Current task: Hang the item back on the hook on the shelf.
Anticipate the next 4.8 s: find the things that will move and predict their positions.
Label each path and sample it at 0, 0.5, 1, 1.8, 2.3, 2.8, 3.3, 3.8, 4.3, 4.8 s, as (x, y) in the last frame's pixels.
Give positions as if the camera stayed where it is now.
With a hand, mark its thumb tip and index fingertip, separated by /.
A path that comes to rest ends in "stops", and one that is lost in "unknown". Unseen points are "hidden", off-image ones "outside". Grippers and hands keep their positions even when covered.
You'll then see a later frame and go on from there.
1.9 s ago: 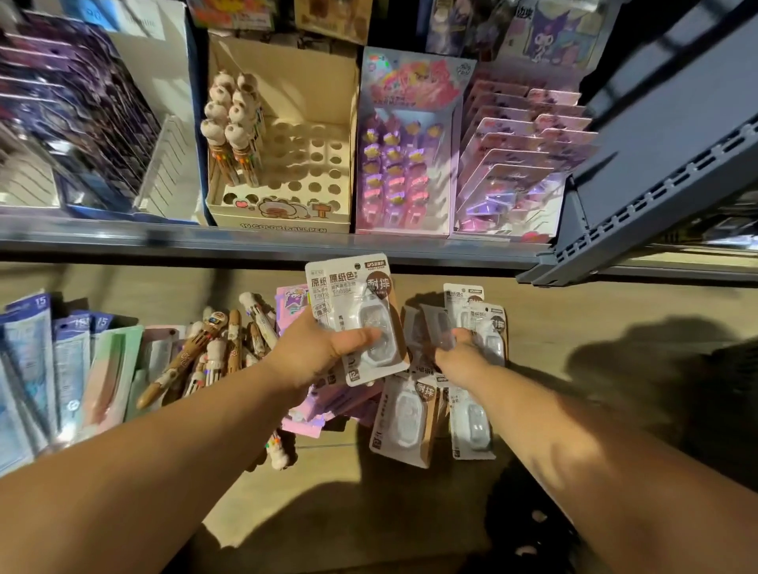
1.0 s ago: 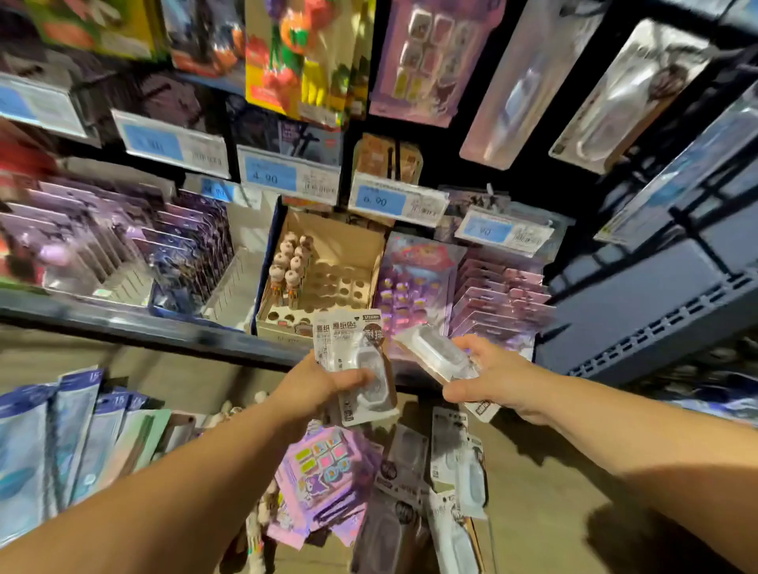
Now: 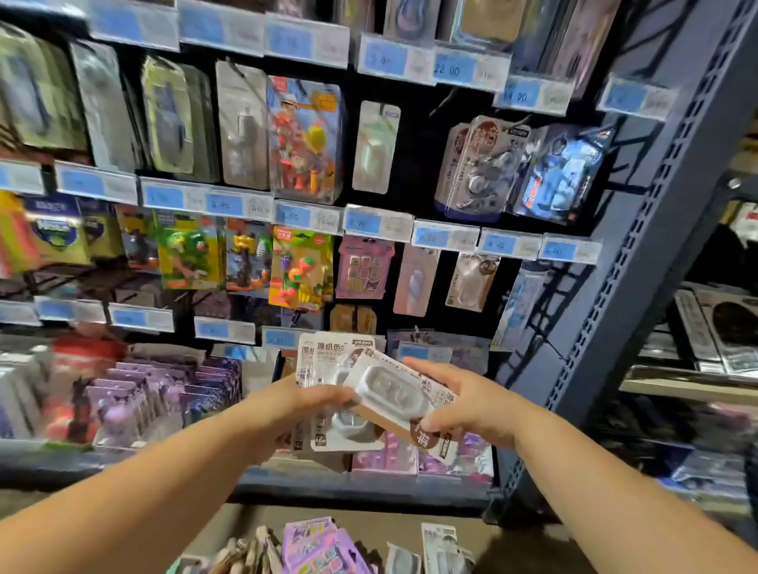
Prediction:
stack of white correction tape packs: (335, 393) (338, 378) (373, 338) (409, 330) (421, 330) (423, 327) (419, 322) (405, 330) (408, 332) (402, 332)
white correction tape pack: (400, 400) (400, 349) (445, 335) (489, 296) (492, 293) (492, 292) (483, 269) (483, 269) hidden hidden
white correction tape pack: hidden hidden hidden hidden hidden hidden hidden (463, 302) (496, 297) (493, 297)
left hand: (363, 392)/(356, 401) (374, 370)/(367, 366) (400, 330)/(396, 330) (428, 328)/(419, 321) (437, 329)/(434, 322) (444, 326)/(435, 318) (435, 317)/(431, 313) (425, 319)/(420, 324) (426, 319)/(425, 322) (412, 320)/(413, 325)
right hand: (420, 427)/(396, 360) (399, 377)/(402, 376) (459, 341)/(450, 337) (505, 294)/(503, 291) (507, 283)/(507, 282) (509, 285)/(508, 283) (446, 295)/(444, 311) (464, 315)/(460, 300) (497, 305)/(497, 291) (496, 307)/(494, 296)

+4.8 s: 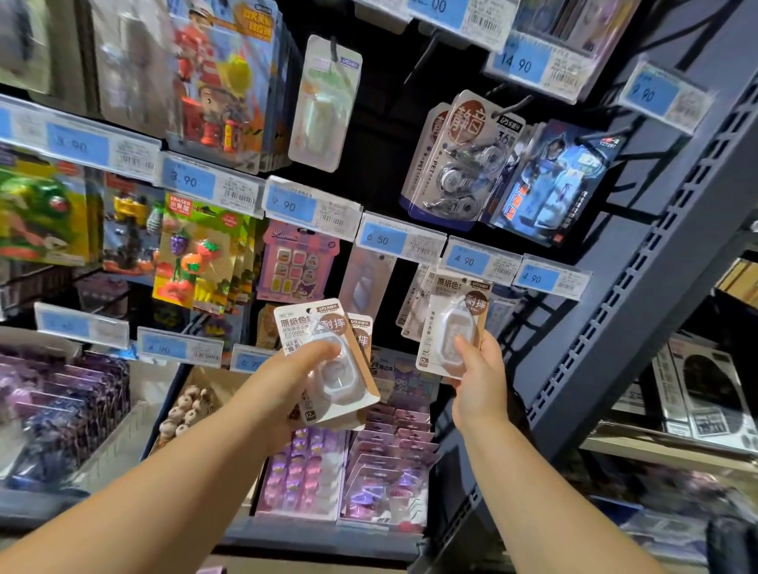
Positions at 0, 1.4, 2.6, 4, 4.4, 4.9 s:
stack of white correction tape packs: (327, 362) (354, 367) (349, 367) (458, 336) (451, 326) (444, 304)
white correction tape pack: hidden (453, 334) (457, 325) (444, 282) hidden hidden
left hand: (342, 347)/(345, 352) (363, 365)/(354, 357) (351, 376)/(346, 363) (458, 352)/(432, 346) (442, 341)/(418, 327) (426, 349)/(403, 340)
right hand: (455, 339)/(455, 324) (452, 354)/(452, 335) (460, 345)/(459, 329) (462, 346)/(456, 337) (460, 336)/(452, 326) (443, 363)/(447, 380)

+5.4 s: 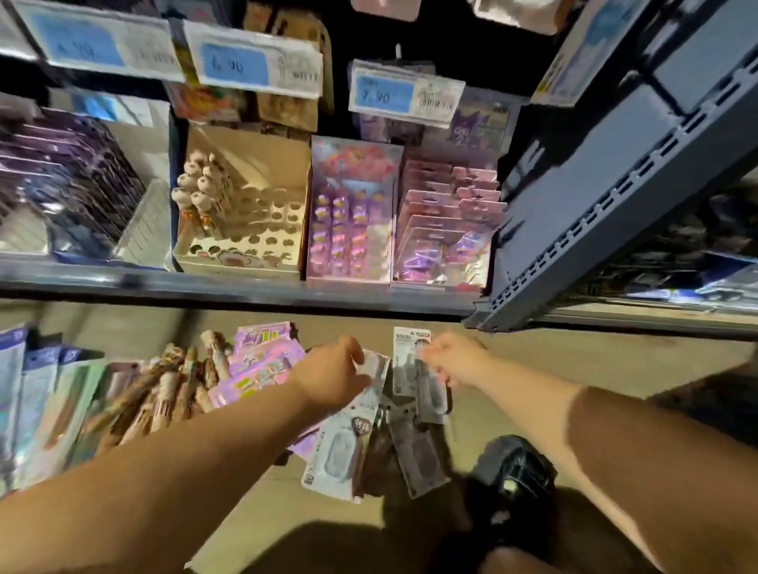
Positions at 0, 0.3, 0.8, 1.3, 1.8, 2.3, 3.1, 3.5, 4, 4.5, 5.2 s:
bunch of white correction tape packs: (432, 391) (432, 391) (427, 386) (372, 388) (386, 371) (395, 381) (286, 371) (241, 402) (233, 424) (243, 385) (254, 173)
white correction tape pack: (340, 453) (340, 453) (340, 453) (340, 453) (340, 453) (340, 453) (340, 453) (340, 453) (294, 498) (346, 436) (343, 253)
left hand: (370, 374)/(361, 362) (344, 410)/(343, 402) (320, 401)/(305, 386) (316, 402)/(306, 386) (321, 390)/(320, 357) (319, 389)/(317, 356) (306, 389)/(283, 353) (261, 423)/(234, 379) (255, 439)/(222, 393) (268, 397)/(238, 358) (306, 208)/(304, 152)
right hand: (419, 350)/(424, 363) (414, 387)/(437, 385) (408, 388)/(444, 373) (354, 372)/(396, 370) (351, 353)/(390, 349) (372, 373)/(386, 368) (344, 347)/(338, 366) (301, 483)/(333, 415) (318, 482)/(348, 425) (366, 401)/(354, 380) (329, 136)/(340, 66)

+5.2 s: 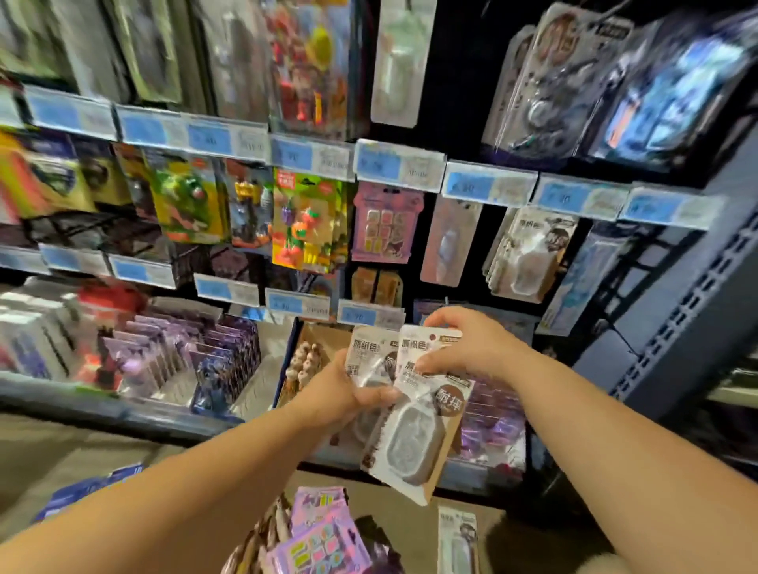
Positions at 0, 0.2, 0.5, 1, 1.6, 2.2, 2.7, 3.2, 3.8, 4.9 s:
bunch of white correction tape packs: (372, 381) (347, 364) (353, 351) (361, 333) (336, 327) (352, 315) (361, 334) (383, 347) (402, 337) (411, 346)
white correction tape pack: (417, 432) (406, 401) (413, 380) (409, 381) (383, 354) (393, 361) (424, 357) (439, 347) (481, 299) (542, 255)
left hand: (398, 403)/(397, 369) (382, 365)/(378, 348) (395, 340)/(385, 326) (387, 305)/(388, 306) (376, 311)/(369, 307) (367, 290)/(370, 300) (390, 313)/(390, 318) (411, 332)/(409, 325) (418, 321)/(410, 312) (425, 329)/(421, 321)
right hand: (414, 366)/(420, 329) (405, 334)/(422, 301) (405, 305)/(423, 295) (397, 311)/(410, 302) (372, 326)/(383, 323) (399, 327)/(392, 323) (429, 322)/(421, 328) (450, 309)/(446, 319) (471, 311)/(477, 296) (549, 266)/(579, 271)

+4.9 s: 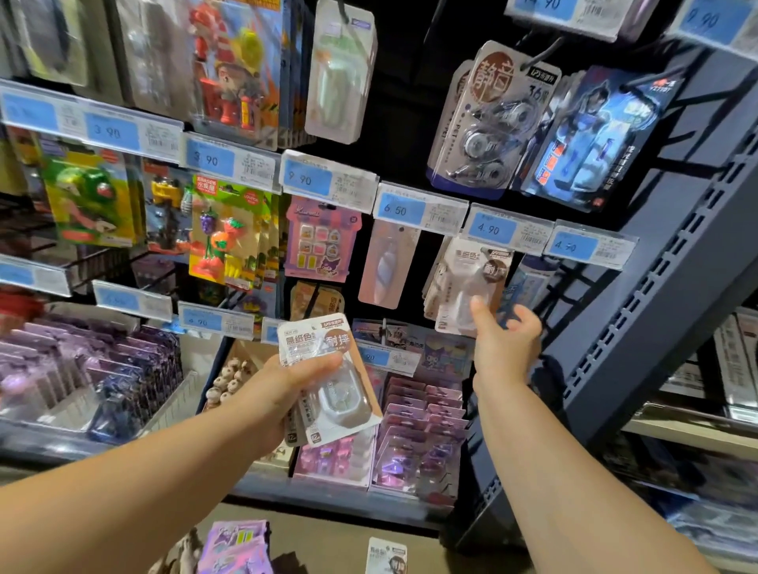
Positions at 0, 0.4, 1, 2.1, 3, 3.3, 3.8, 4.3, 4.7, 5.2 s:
bunch of white correction tape packs: (330, 379) (327, 383) (311, 386) (301, 385) (311, 375) (297, 366) (311, 367) (317, 373) (313, 373) (336, 384)
white correction tape pack: hidden hidden (403, 339) (474, 295) (467, 291) (467, 291) hidden hidden hidden hidden
white correction tape pack: hidden hidden hidden hidden hidden (346, 358) (467, 311) (483, 299) (474, 296) (478, 284)
left hand: (344, 361)/(346, 350) (348, 360)/(352, 357) (336, 359)/(337, 366) (329, 362)/(331, 363) (321, 324)/(314, 340) (317, 342)/(316, 342) (319, 349)/(320, 347) (330, 362)/(314, 352) (326, 360)/(306, 349) (344, 384)/(337, 359)
right hand: (479, 299)/(509, 305) (340, 387)/(352, 359) (410, 348)/(410, 331) (476, 299)/(486, 295) (318, 396)/(330, 371) (348, 373)/(348, 358) (467, 323)/(473, 313) (486, 308)/(491, 296) (481, 307)/(485, 292) (388, 321)/(398, 308)

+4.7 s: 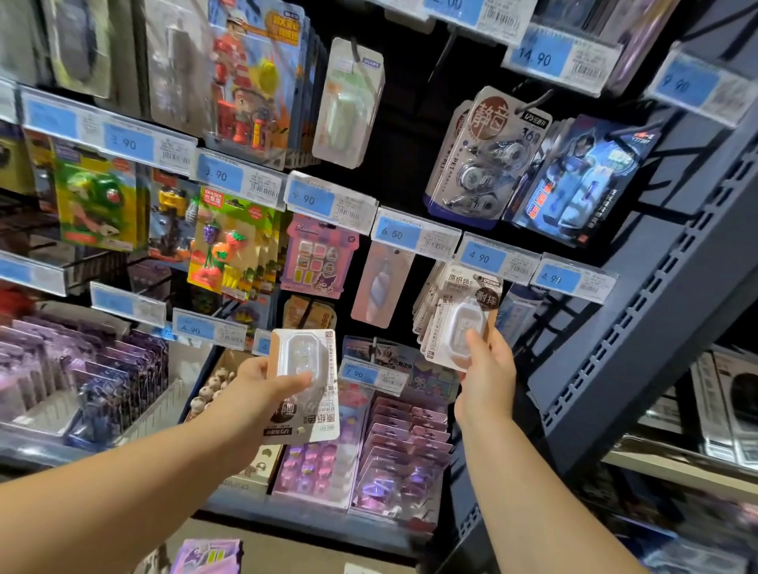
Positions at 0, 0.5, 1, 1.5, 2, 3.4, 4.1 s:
bunch of white correction tape packs: (302, 386) (325, 398) (371, 360) (445, 335) (467, 323) hidden hidden
left hand: (316, 374)/(297, 362) (332, 399)/(328, 373) (351, 401)/(342, 386) (439, 335)/(431, 327) (459, 320)/(442, 300) outside outside
right hand: (470, 331)/(475, 317) (379, 339)/(390, 327) (394, 349)/(413, 352) (443, 344)/(446, 334) (467, 328)/(489, 320) outside outside

